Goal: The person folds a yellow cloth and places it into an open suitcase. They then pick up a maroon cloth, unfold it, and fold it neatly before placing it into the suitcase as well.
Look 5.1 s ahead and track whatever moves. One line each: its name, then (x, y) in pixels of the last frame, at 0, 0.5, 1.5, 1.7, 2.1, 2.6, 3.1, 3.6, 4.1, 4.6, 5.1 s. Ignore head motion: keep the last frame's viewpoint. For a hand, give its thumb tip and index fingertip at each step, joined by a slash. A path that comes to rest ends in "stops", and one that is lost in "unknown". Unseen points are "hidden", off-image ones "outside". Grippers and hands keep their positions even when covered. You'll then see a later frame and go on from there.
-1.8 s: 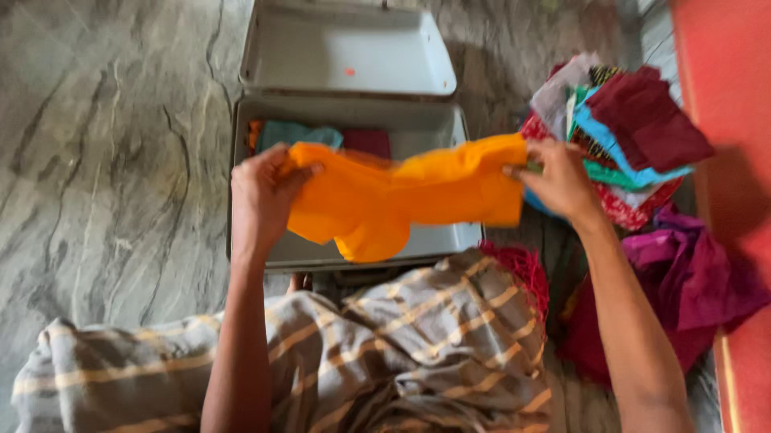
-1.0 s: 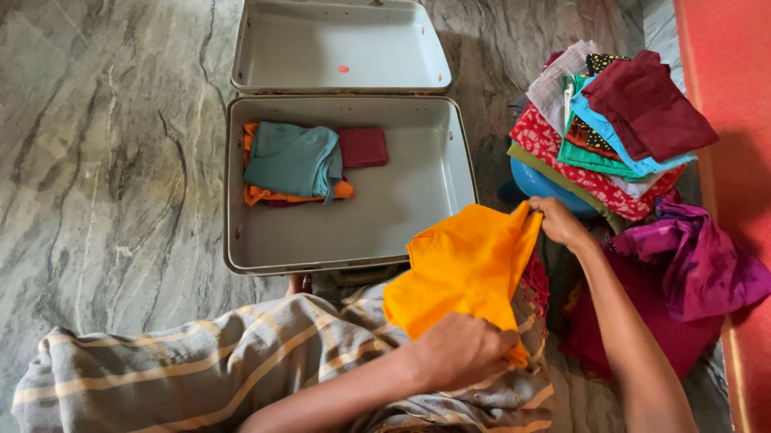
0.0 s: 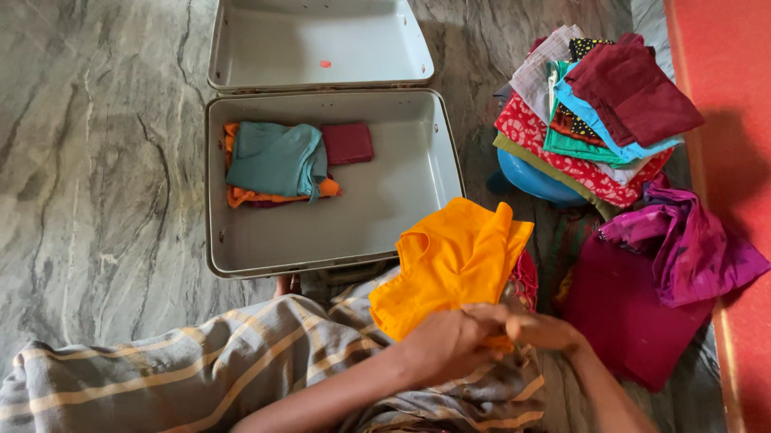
yellow-orange blouse: (455, 267) (461, 264) (451, 257) (450, 257) (451, 257) (453, 249) (441, 234) (358, 191) (367, 187) (352, 189) (346, 197)
left hand: (499, 355)/(501, 336) (480, 292)/(485, 293) (429, 313)/(424, 312) (426, 307)/(423, 304) (416, 299)/(408, 306) (416, 291)/(408, 300) (358, 240)/(370, 235) (363, 199)/(340, 173) (361, 195)/(340, 170) (328, 197)/(343, 183) (316, 203)/(342, 186)
right hand: (505, 326)/(463, 312) (488, 336)/(480, 324) (487, 298)/(476, 292) (482, 284)/(476, 278) (481, 274)/(485, 254) (443, 322)/(443, 273) (451, 239)/(447, 227) (390, 171)/(371, 172) (392, 178)/(377, 177) (367, 197)/(354, 195) (368, 194)/(348, 192)

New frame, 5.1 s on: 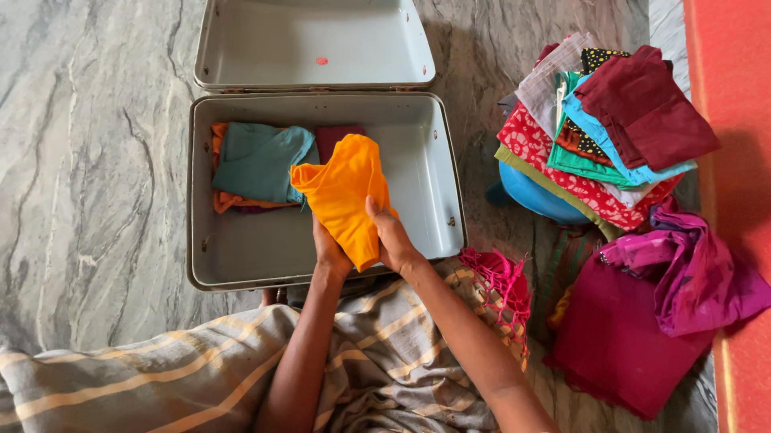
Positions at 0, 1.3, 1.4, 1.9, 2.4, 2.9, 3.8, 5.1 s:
yellow-orange blouse: (348, 198) (361, 209) (354, 209) (336, 198) (319, 205) (318, 201) (338, 114) (275, 158)
left hand: (316, 203)/(344, 186) (317, 206)/(346, 185) (312, 206)/(344, 183) (286, 207)/(316, 179) (258, 224)/(286, 186) (270, 242)/(299, 198) (314, 140)/(289, 112) (250, 185)/(256, 170)
right hand: (371, 197)/(350, 194) (335, 226)/(343, 181) (339, 226)/(351, 177) (377, 198)/(407, 158) (352, 284)/(379, 280) (362, 216)/(357, 199) (403, 128)/(408, 101) (303, 188)/(306, 175)

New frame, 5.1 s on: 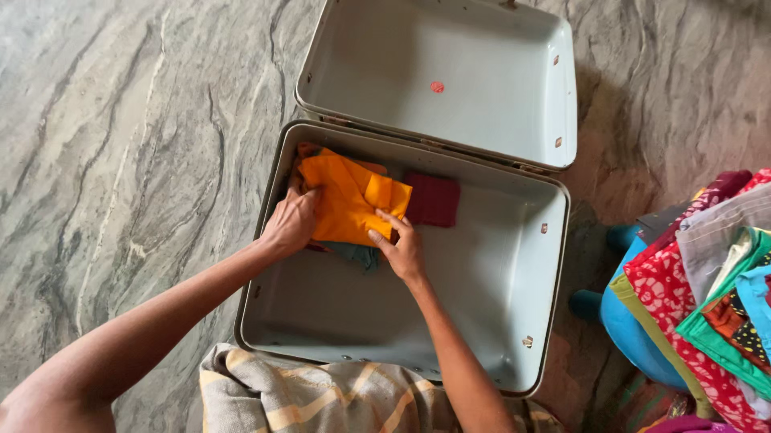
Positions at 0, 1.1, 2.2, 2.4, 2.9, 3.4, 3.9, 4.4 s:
left hand: (311, 203)/(322, 181) (347, 194)/(326, 153) (342, 235)/(359, 210) (341, 243)/(363, 219) (339, 239)/(362, 218) (420, 308)/(433, 269) (399, 301)/(415, 264) (400, 307)/(415, 274)
right hand: (370, 229)/(379, 209) (343, 247)/(373, 198) (396, 247)/(374, 219) (383, 258)/(380, 223) (379, 263)/(372, 225) (532, 326)/(531, 312) (763, 307)/outside outside

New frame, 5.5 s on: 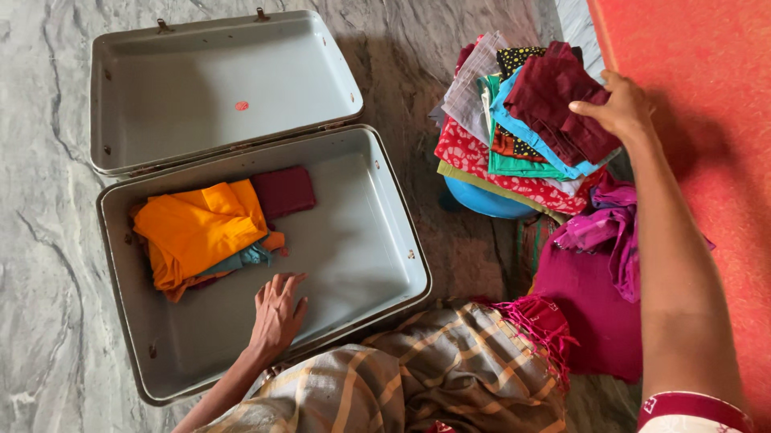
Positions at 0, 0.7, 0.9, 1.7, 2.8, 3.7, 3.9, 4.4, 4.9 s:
maroon blouse with gold trim: (561, 103) (565, 108) (563, 105) (289, 256) (334, 250) (290, 267) (296, 266) (312, 265) (326, 232)
left hand: (304, 301)/(303, 275) (307, 303)/(305, 278) (306, 304)/(305, 279) (289, 271)/(299, 270) (280, 279)/(277, 261) (265, 270)/(298, 269) (271, 268)/(299, 264) (340, 302)/(340, 282) (196, 249)/(203, 238)
right hand: (574, 109)/(606, 73) (584, 114)/(609, 99) (582, 110)/(610, 95) (306, 304)/(296, 294) (384, 261)/(379, 251) (312, 326)/(293, 307) (305, 345)/(292, 303) (329, 289)/(334, 279) (452, 224)/(449, 204)

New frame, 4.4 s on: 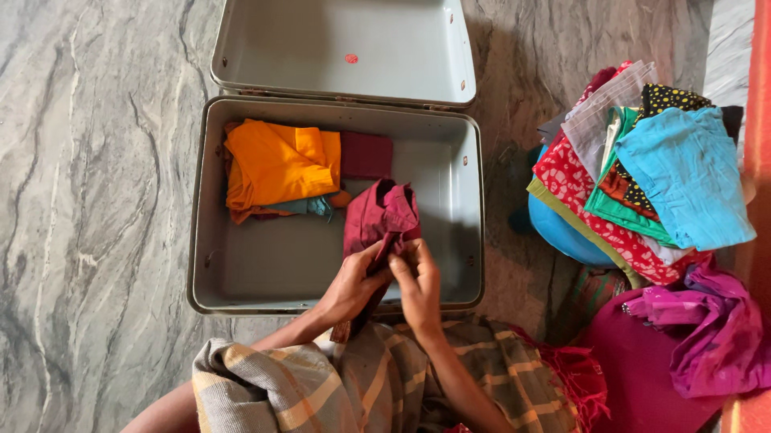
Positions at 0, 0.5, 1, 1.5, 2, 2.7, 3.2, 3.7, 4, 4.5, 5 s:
maroon blouse with gold trim: (381, 226) (414, 199) (412, 251) (396, 221) (365, 253) (370, 240) (378, 276) (358, 272) stops
left hand: (392, 270)/(396, 251) (283, 173)/(289, 165) (291, 170)/(297, 166) (317, 216)/(324, 238) (339, 268)/(325, 266) (356, 273)/(361, 270) (366, 246)/(371, 254) (349, 242)/(352, 243) (351, 242)/(352, 243) stops
right hand: (388, 254)/(392, 247) (532, 232)/(535, 212) (541, 226)/(545, 221) (507, 262)/(502, 255) (395, 241)/(397, 231) (393, 271)/(389, 266) (392, 242)/(390, 242) (343, 243)/(359, 234) (357, 237)/(360, 233) (361, 234)/(361, 236) (365, 237)/(361, 241)

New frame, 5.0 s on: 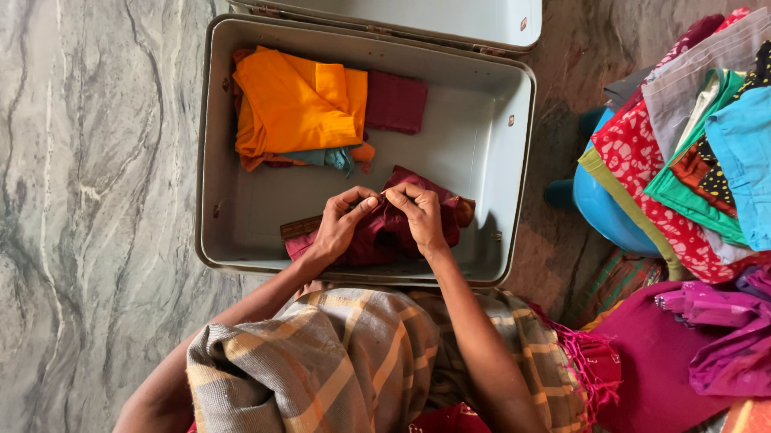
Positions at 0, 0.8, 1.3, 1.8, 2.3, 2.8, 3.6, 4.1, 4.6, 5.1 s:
maroon blouse with gold trim: (383, 229) (381, 230) (381, 234) (400, 207) (403, 227) (394, 195) (391, 212) (397, 195) (409, 210) (407, 204)
left hand: (375, 201)/(379, 203) (376, 200)/(375, 212) (375, 193)/(380, 207) (394, 204)/(393, 196) (398, 186)/(401, 207) (415, 208)/(401, 190) (412, 206)/(396, 210) (417, 216)/(401, 212) (412, 201)/(400, 208) (412, 210)/(383, 215)
right hand: (390, 193)/(384, 196) (385, 196)/(388, 211) (399, 194)/(392, 190) (405, 208)/(420, 210) (448, 209)/(430, 218) (448, 195)/(451, 195) (437, 213)/(431, 213) (429, 211)/(433, 216) (454, 205)/(451, 213) (439, 211)/(453, 197)

